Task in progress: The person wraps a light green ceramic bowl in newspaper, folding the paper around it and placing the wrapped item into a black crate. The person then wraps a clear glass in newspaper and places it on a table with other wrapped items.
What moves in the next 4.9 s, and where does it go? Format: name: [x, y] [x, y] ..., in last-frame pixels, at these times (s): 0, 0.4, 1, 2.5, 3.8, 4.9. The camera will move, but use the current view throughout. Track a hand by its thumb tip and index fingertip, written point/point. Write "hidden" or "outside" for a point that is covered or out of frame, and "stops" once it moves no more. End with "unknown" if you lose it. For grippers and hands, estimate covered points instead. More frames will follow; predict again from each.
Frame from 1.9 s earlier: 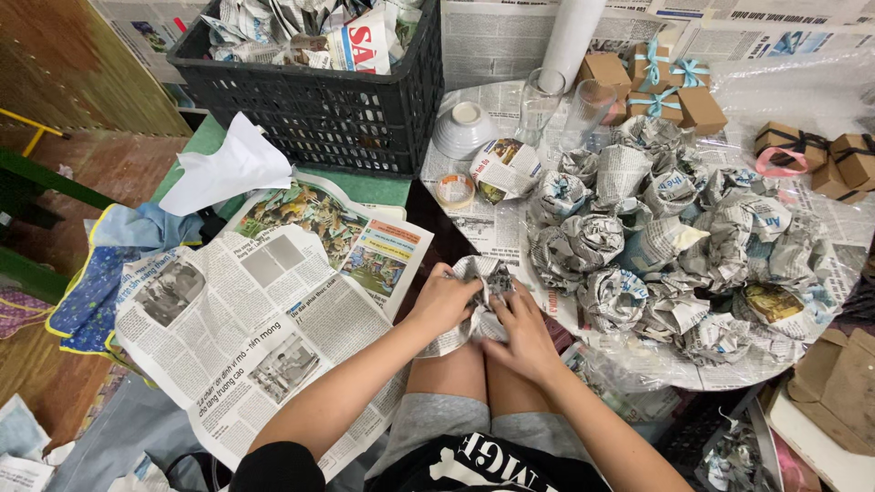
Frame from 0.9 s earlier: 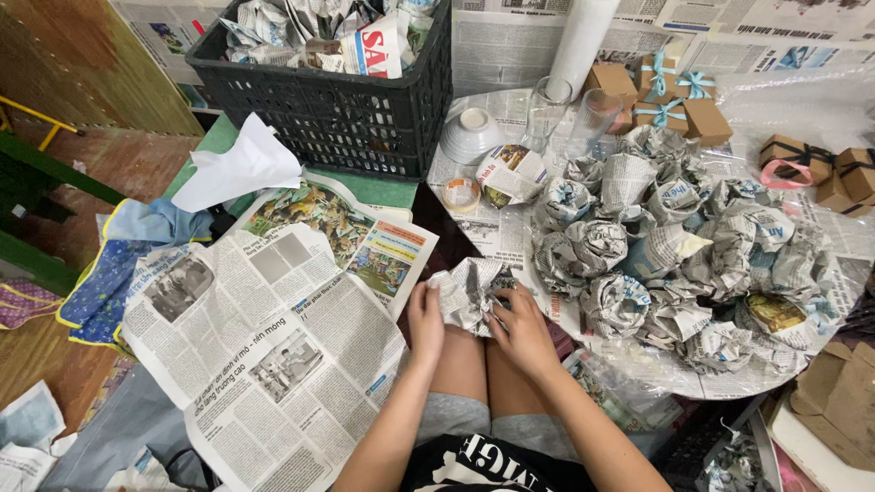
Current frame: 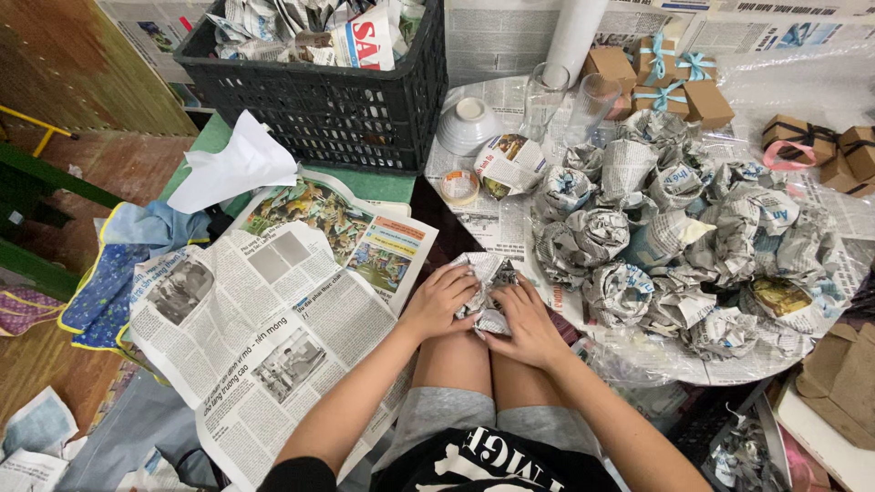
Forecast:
left hand: [477, 314]/[475, 285] [468, 313]/[467, 298] [469, 324]/[470, 292] [483, 306]/[477, 291] [496, 336]/[494, 297] [479, 263]/[479, 252]
right hand: [482, 332]/[490, 293] [488, 332]/[490, 310] [485, 328]/[489, 291] [519, 290]/[523, 288] [523, 295]/[517, 273] [520, 292]/[529, 266]

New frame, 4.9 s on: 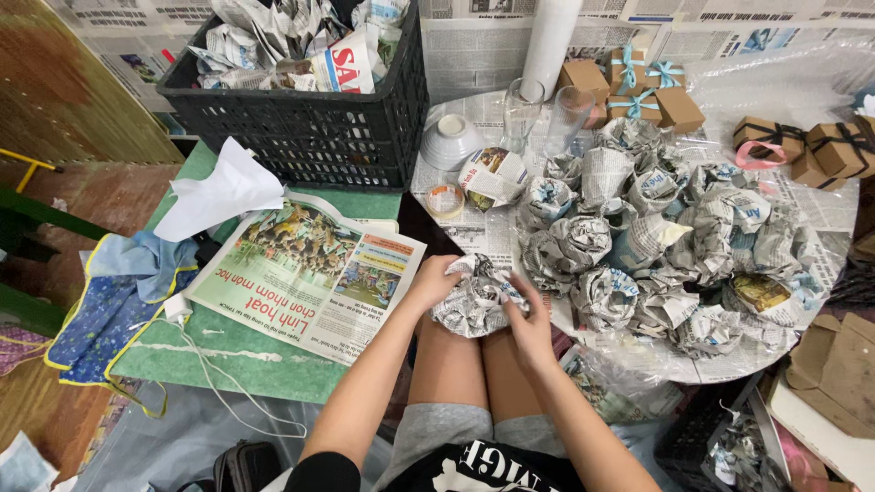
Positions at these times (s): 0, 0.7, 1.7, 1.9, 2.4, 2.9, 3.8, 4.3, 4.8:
crumpled newspaper-wrapped bowl: [477, 297] [501, 294] [531, 297] [527, 296] [514, 288] [469, 240] [498, 167] [497, 161] [487, 159]
left hand: [465, 274]/[465, 264] [467, 278]/[470, 254] [510, 310]/[493, 276] [498, 307]/[488, 273] [488, 304]/[474, 280] [449, 258]/[431, 242] [468, 172]/[464, 154] [473, 170]/[466, 150] [464, 195]/[459, 177]
right hand: [505, 301]/[512, 274] [508, 298]/[514, 280] [521, 313]/[529, 306] [523, 315]/[526, 302] [517, 314]/[528, 284] [491, 273]/[498, 255] [487, 199]/[491, 196] [482, 181]/[486, 167] [480, 187]/[487, 163]

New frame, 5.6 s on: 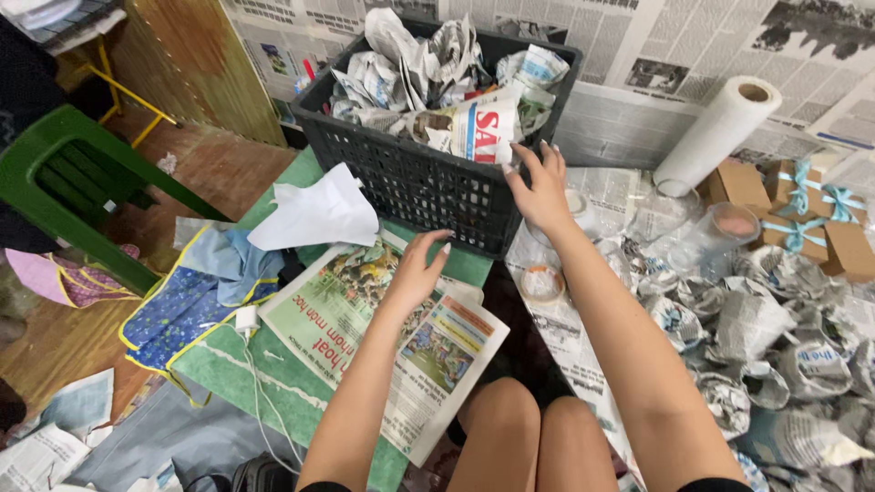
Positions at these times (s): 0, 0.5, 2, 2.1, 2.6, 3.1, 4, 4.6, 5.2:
newspaper sheet with blue band: hidden hidden hidden hidden [486, 126] [536, 126] [619, 411] [634, 421] [632, 456]
newspaper bundle with large red letters: [470, 128] [468, 109] [420, 112] [419, 112] [410, 85] [459, 117] stops
left hand: [447, 247]/[447, 229] [447, 146]/[440, 131] [405, 131]/[401, 126] [405, 131]/[401, 125] [424, 123]/[393, 101] [487, 174]/[468, 150] [598, 473]/[610, 458] [581, 451]/[585, 438] [600, 469]/[593, 462]
right hand: [507, 174]/[513, 146] [513, 126]/[509, 113] [469, 171]/[482, 161] [474, 174]/[478, 162] [507, 120]/[510, 110] [583, 149]/[597, 142] [631, 441]/[608, 426] [639, 452]/[627, 446] [631, 453]/[611, 450]

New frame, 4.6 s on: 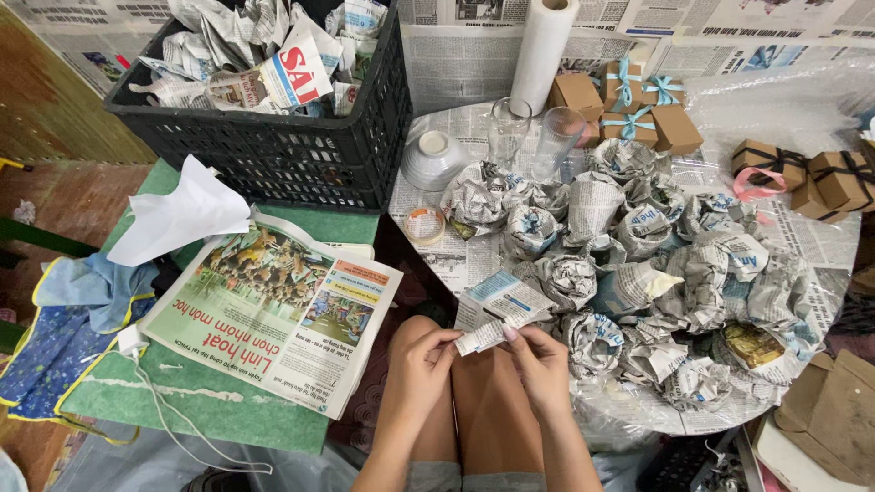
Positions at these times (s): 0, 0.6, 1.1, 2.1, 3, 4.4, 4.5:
newspaper sheet with blue band: [499, 309] [499, 337] [495, 342] [469, 317] [478, 344] [456, 359] [457, 362]
left hand: [456, 346]/[458, 335] [467, 354]/[462, 350] [482, 362]/[478, 358] [432, 328]/[427, 321] [366, 309]/[358, 299] [295, 339]/[289, 328] [299, 337]/[305, 328]
right hand: [511, 334]/[504, 334] [503, 337]/[490, 341] [506, 334]/[502, 324] [523, 340]/[523, 326] [577, 321]/[570, 324] [564, 335]/[560, 332] [558, 340]/[555, 341]

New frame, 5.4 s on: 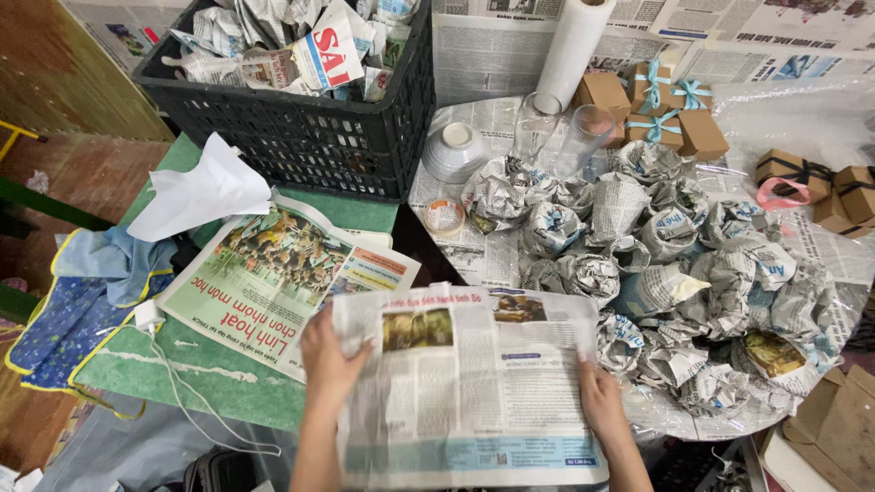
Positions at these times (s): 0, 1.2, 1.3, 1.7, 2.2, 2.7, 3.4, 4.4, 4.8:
newspaper sheet with blue band: [469, 383] [479, 303] [480, 296] [474, 300] [459, 333] [457, 407] [460, 377] [448, 348] [445, 337]
tall clear ribbed glass: [584, 138] [575, 144] [574, 143] [594, 142] [709, 80] [638, 320] [533, 406] [513, 385] [502, 377]
left hand: [378, 346]/[336, 308] [484, 277]/[478, 271] [481, 277]/[475, 271] [474, 282]/[469, 274] [480, 314]/[481, 298] [521, 397]/[506, 329] [460, 308]/[491, 296] [327, 308]/[321, 298] [430, 333]/[421, 300]
right hand: [580, 360]/[570, 379] [567, 161]/[589, 136] [564, 160]/[587, 140] [598, 143]/[612, 137] [743, 102]/[767, 97] [702, 358]/[728, 338] [549, 384]/[554, 367] [509, 356]/[530, 332] [507, 349]/[519, 349]

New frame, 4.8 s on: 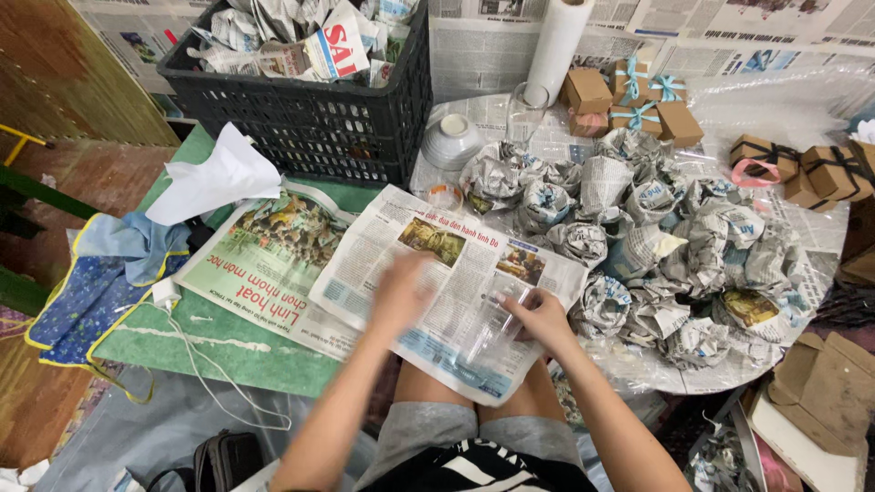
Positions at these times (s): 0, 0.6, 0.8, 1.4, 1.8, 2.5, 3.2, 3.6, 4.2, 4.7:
newspaper sheet with blue band: [447, 292] [446, 302] [452, 299] [491, 281] [503, 278] [507, 274] [493, 275] [489, 273] stops
tall clear ribbed glass: [500, 325] [493, 315] [498, 308] hidden hidden hidden hidden hidden hidden hidden
left hand: [435, 285]/[425, 255] [505, 345]/[466, 295] [509, 340]/[471, 292] [505, 334]/[501, 298] [485, 336]/[500, 310] [458, 320]/[460, 296] [448, 353]/[452, 311] [437, 355]/[437, 311] [435, 351]/[435, 313] [474, 363]/[477, 317]
right hand: [504, 298]/[514, 302] [545, 319]/[561, 318] [538, 324]/[531, 330] [518, 356]/[523, 327] [502, 375]/[494, 337] [502, 353]/[488, 315] [487, 360]/[493, 303] [470, 352]/[481, 304] [491, 375]/[491, 310] [503, 360]/[498, 310]

